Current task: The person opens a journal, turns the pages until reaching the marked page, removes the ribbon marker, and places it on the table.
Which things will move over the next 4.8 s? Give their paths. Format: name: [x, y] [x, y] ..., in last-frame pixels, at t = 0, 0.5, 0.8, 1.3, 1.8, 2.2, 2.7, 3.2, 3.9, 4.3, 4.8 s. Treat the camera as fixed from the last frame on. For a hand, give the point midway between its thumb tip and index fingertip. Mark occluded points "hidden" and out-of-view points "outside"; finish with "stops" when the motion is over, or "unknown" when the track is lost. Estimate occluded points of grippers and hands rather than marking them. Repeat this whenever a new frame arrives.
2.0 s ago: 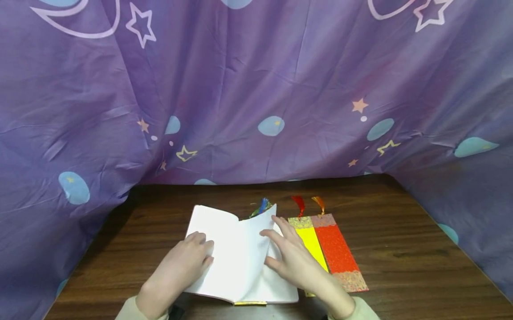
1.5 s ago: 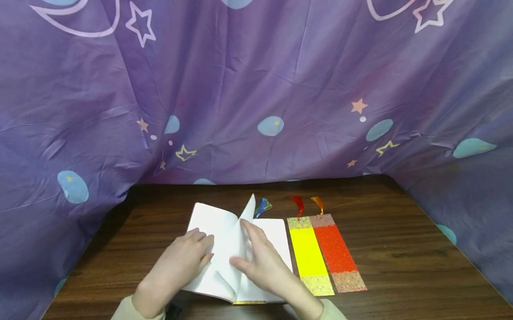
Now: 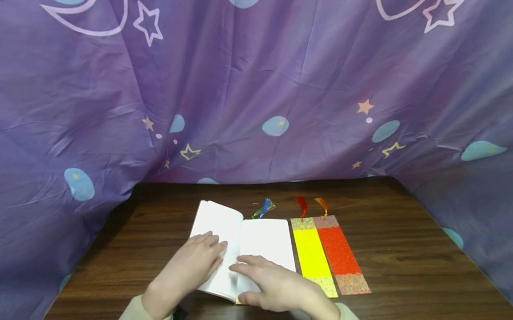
left hand: [233, 249] [229, 248] [229, 248] [229, 249] [229, 250] [229, 250] [225, 246] [220, 239] [229, 240] [229, 252] [226, 255]
right hand: [242, 280] [281, 277] [283, 281] [288, 272] [273, 248] [261, 237] [247, 236] [238, 249] [229, 264] [234, 264] [267, 227]

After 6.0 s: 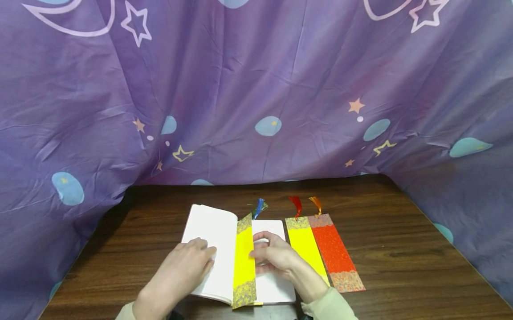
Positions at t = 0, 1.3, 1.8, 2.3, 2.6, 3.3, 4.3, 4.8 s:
yellow bookmark with green tassel: [244, 261] [300, 210] [338, 203] [354, 213] [360, 233] [361, 243] stops
right hand: [258, 244] [315, 201] [350, 192] [363, 203] [367, 221] [370, 234] [349, 222] [313, 219]

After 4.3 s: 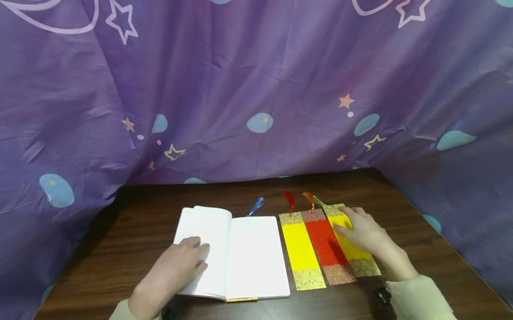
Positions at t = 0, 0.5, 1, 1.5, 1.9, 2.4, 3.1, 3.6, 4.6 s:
left hand: [216, 255] [215, 255] [215, 255] [214, 255] [215, 254] [215, 254] [214, 252] [210, 249] [223, 245]
right hand: [341, 217] [305, 214] [272, 247] [268, 274] [269, 269] [260, 243] [238, 219] [223, 241] [214, 257]

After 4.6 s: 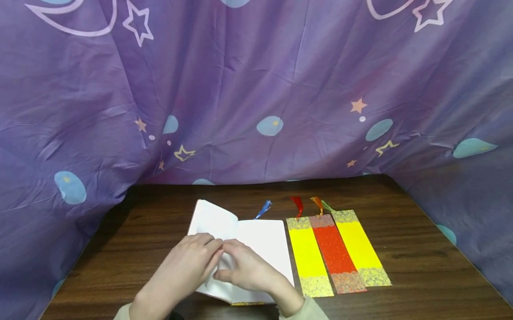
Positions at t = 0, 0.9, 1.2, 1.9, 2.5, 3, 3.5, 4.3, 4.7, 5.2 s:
left hand: [230, 248] [222, 254] [223, 253] [222, 253] [222, 255] [222, 254] [222, 255] [223, 255] [216, 252] [218, 236]
right hand: [221, 259] [230, 267] [253, 270] [278, 284] [279, 280] [284, 270] [271, 253] [250, 238] [231, 254] [224, 266]

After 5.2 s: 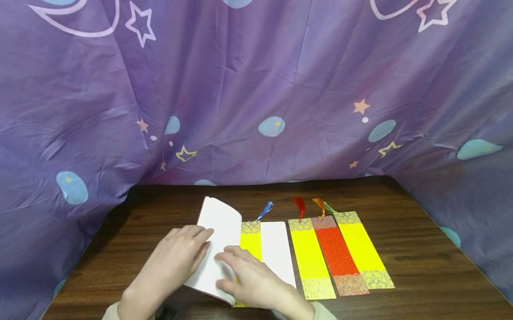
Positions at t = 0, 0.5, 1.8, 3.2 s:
left hand: [219, 237] [227, 243] [225, 252] [226, 253]
right hand: [225, 267] [219, 276] [257, 228] [262, 236]

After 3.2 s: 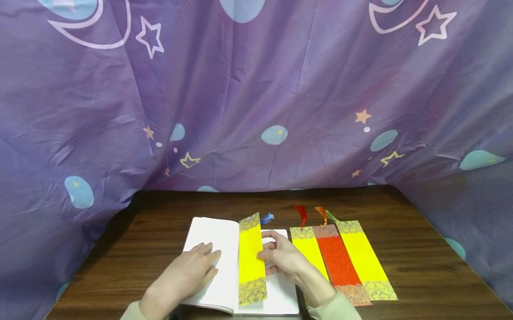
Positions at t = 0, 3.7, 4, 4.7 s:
open journal with white pages: [237, 268] [239, 268] [240, 268] [251, 268]
yellow bookmark with blue tassel: [252, 260] hidden [392, 256] [384, 253]
left hand: [227, 259] [224, 251] [223, 246] [250, 241]

